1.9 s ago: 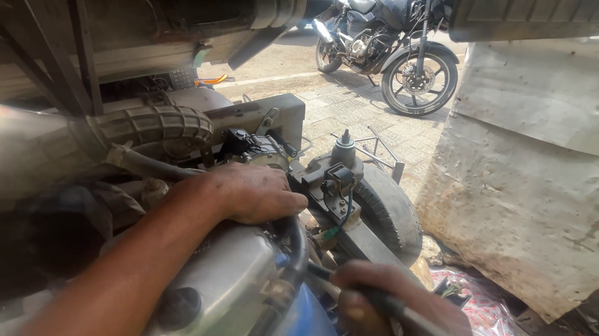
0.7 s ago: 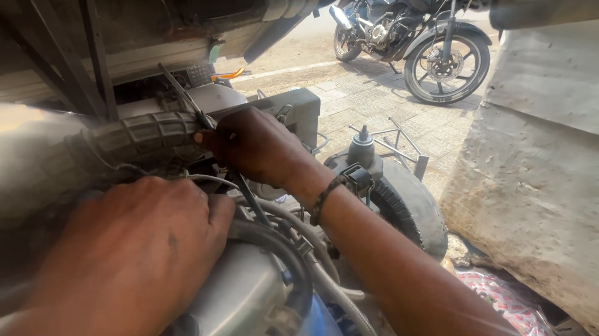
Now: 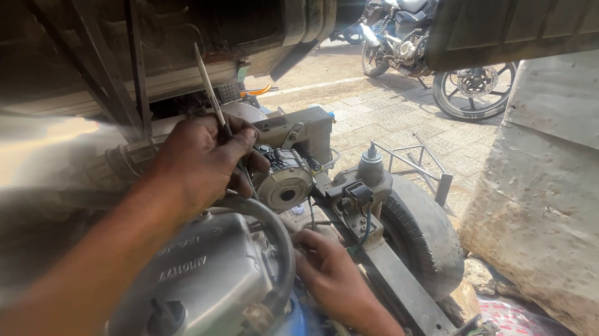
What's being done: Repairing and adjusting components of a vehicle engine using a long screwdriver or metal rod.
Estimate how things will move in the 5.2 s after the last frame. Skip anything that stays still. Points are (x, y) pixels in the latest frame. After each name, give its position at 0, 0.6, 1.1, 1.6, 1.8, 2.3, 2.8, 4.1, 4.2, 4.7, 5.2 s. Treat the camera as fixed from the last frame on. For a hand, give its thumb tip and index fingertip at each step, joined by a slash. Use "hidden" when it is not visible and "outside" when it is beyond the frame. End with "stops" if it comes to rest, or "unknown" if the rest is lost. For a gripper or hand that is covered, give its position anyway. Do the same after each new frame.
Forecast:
long metal rod with dark green sleeve: (234, 149) (234, 163) (227, 178) (268, 141) (402, 128) (321, 235) (329, 250) (394, 335) (376, 327) (392, 331) outside
black rubber hose: (262, 215) (262, 215) (262, 215) (262, 218) (262, 212) (318, 183) stops
left hand: (251, 138)/(256, 144) (249, 138)/(236, 164) (210, 307)/(173, 256) outside/(221, 295) (189, 237)/(174, 223) (271, 226)/(264, 221) (311, 249)/(307, 254) (312, 264)/(316, 253) (312, 264)/(319, 254) (313, 271)/(308, 260) (304, 282)/(312, 264)
right hand: (288, 253)/(282, 248) (292, 263)/(290, 252) (270, 232)/(259, 216) (271, 171)/(260, 150) (371, 170)/(363, 169) (303, 262)/(300, 258) (312, 267)/(307, 245) outside outside/(396, 335) outside outside

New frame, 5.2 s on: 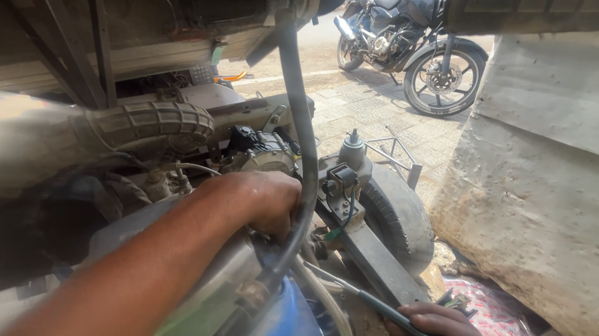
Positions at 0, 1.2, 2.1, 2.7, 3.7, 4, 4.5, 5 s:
long metal rod with dark green sleeve: (391, 314) (361, 303) (374, 296) (361, 190) (404, 293) (410, 292) (413, 280) (414, 265)
left hand: (285, 252)/(293, 236) (284, 236)/(285, 230) (280, 245)/(283, 231) (273, 234)/(284, 227) (282, 247)/(284, 232) (286, 244)/(286, 230) (286, 239)/(286, 230) (297, 217)/(292, 225)
right hand: (432, 332)/(427, 317) (388, 312)/(378, 309) (401, 288)/(395, 290) (317, 205)/(324, 217) (398, 280)/(380, 274) (404, 280)/(386, 274) (393, 263)/(387, 263) (380, 254)/(375, 253)

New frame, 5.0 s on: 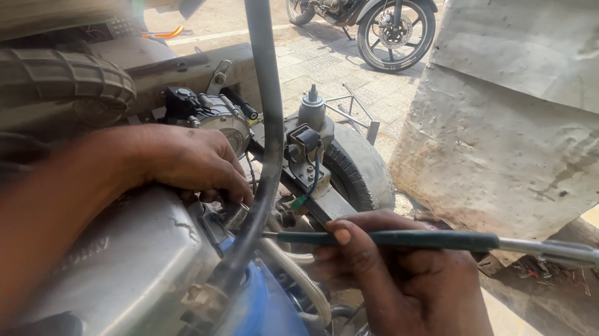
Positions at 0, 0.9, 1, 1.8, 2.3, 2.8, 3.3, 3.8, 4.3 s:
long metal rod with dark green sleeve: (388, 239) (391, 245) (386, 268) (386, 270) (385, 275) (387, 270) (386, 266) (390, 267) (404, 269)
left hand: (251, 195)/(247, 205) (246, 214)/(250, 203) (246, 217)/(248, 200) (251, 229)/(239, 218) (238, 216)/(226, 208) (245, 215)/(239, 206) (245, 219)/(240, 209) (250, 219)/(237, 213) (244, 219)/(250, 206)
right hand: (350, 231)/(344, 229) (347, 242)/(331, 236) (374, 264)/(360, 252) (459, 243)/(428, 314) (452, 236)/(430, 306) (447, 227)/(433, 298) (443, 215)/(432, 287) (443, 206)/(435, 285) (484, 213)/(421, 284)

